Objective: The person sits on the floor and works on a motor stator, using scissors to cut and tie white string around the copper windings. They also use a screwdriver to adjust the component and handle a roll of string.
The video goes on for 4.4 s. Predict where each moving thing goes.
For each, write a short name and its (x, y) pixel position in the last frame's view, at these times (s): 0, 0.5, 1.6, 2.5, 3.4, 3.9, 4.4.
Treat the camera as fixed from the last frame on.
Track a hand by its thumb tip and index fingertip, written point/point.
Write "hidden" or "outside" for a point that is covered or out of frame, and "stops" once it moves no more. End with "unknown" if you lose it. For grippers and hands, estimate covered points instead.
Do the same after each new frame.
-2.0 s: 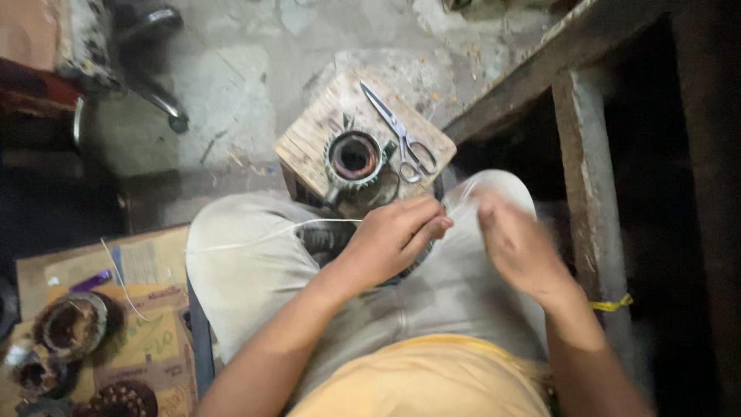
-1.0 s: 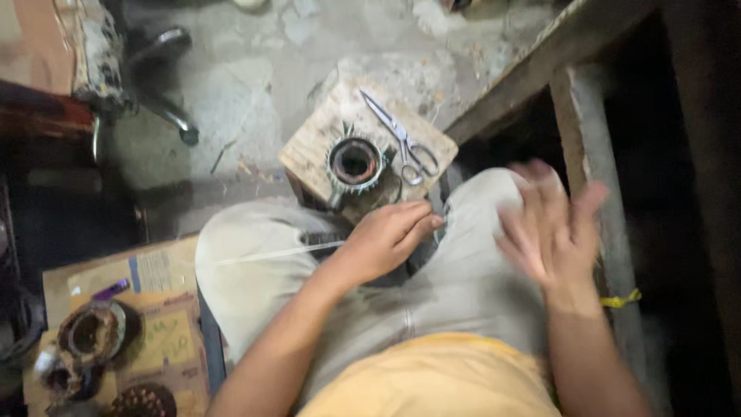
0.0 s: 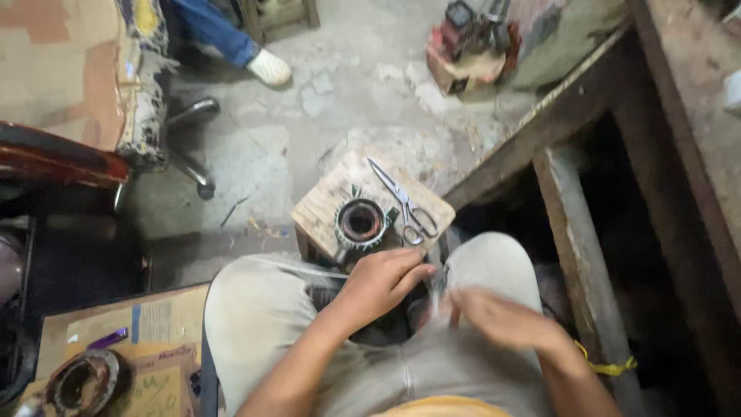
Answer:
white string: (438, 297) (444, 257) (448, 320) (455, 259) (451, 272) (447, 271) (444, 265)
left hand: (431, 274)/(414, 273) (436, 281)/(418, 277) (432, 277)/(418, 280) (445, 285)/(442, 288) (445, 272)/(440, 273) (440, 265)/(434, 258) (429, 263)/(438, 259)
right hand: (466, 303)/(449, 309) (494, 266)/(447, 279) (497, 283)/(461, 331) (467, 270)/(435, 265) (452, 271)/(446, 288) (457, 261)/(443, 284) (454, 265)/(425, 275)

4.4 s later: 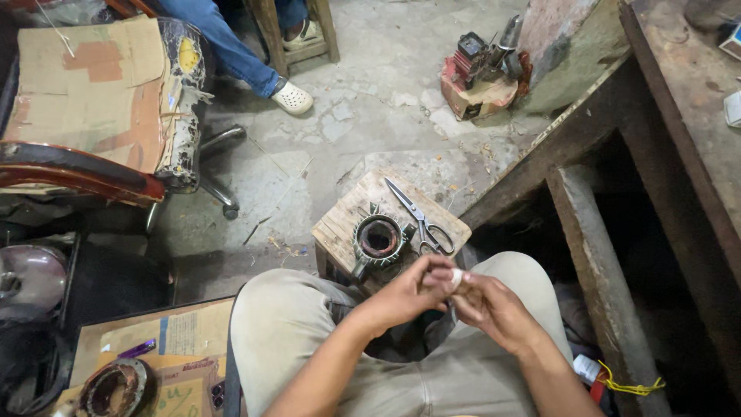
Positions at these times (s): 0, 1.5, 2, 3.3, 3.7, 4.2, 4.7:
white string: (456, 278) hidden (429, 296) (426, 290) (424, 293) (423, 293) hidden
left hand: (441, 275)/(450, 271) (447, 271)/(440, 284) (434, 258)/(445, 277) (413, 255)/(427, 278) (416, 251)/(422, 284) (424, 253)/(423, 280) (442, 268)/(434, 276)
right hand: (466, 278)/(437, 288) (437, 301)/(431, 308) (437, 295)/(428, 308) (429, 297)/(413, 296) (427, 304)/(412, 297) (426, 304)/(412, 296) (434, 299)/(423, 299)

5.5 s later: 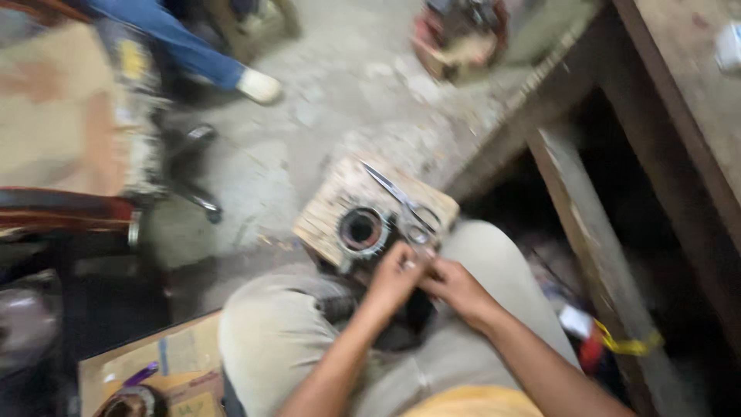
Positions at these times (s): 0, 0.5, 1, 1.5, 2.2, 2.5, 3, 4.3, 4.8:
green finned motor stator: (362, 232) (362, 232) (362, 232) (362, 232) (362, 232) (362, 232) (362, 232) (378, 233) (243, 207)
left hand: (428, 258)/(413, 267) (427, 255)/(416, 267) (433, 257)/(425, 273) (439, 258)/(429, 261) (460, 287)/(449, 273) (460, 297)/(446, 288) (462, 294)/(449, 282) (363, 228)/(369, 253) (237, 208)/(251, 219)
right hand: (419, 283)/(415, 279) (425, 277)/(411, 270) (424, 283)/(416, 283) (466, 257)/(470, 251) (485, 258)/(475, 243) (425, 366)/(395, 345) outside/(388, 381) (472, 254)/(451, 253) (462, 234)/(443, 239)

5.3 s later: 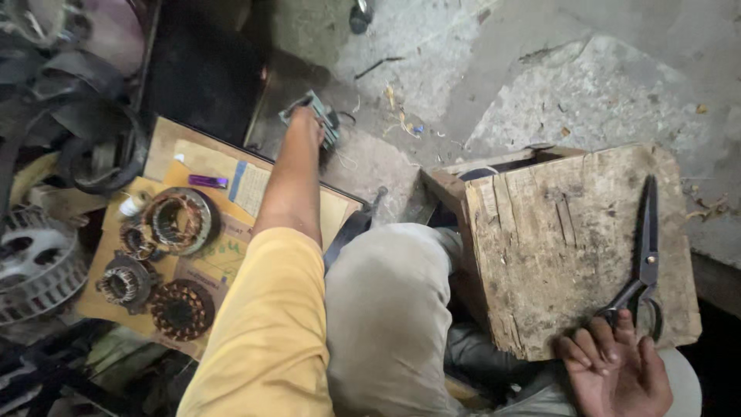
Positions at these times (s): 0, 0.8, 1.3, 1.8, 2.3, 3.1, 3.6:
green finned motor stator: (315, 119) (318, 147) (349, 182) (349, 182) hidden hidden hidden
left hand: (307, 106)/(319, 110) (335, 145)/(337, 150) (365, 151)/(364, 150) (258, 198)/(252, 190) (187, 256)/(130, 257) (291, 277)/(264, 241) (282, 300)/(254, 258)
right hand: (651, 339)/(622, 318) (650, 338)/(616, 316) (649, 338)/(617, 321) (666, 374)/(635, 360) (647, 386)/(628, 379) (639, 399)/(619, 385) (624, 410)/(594, 391)

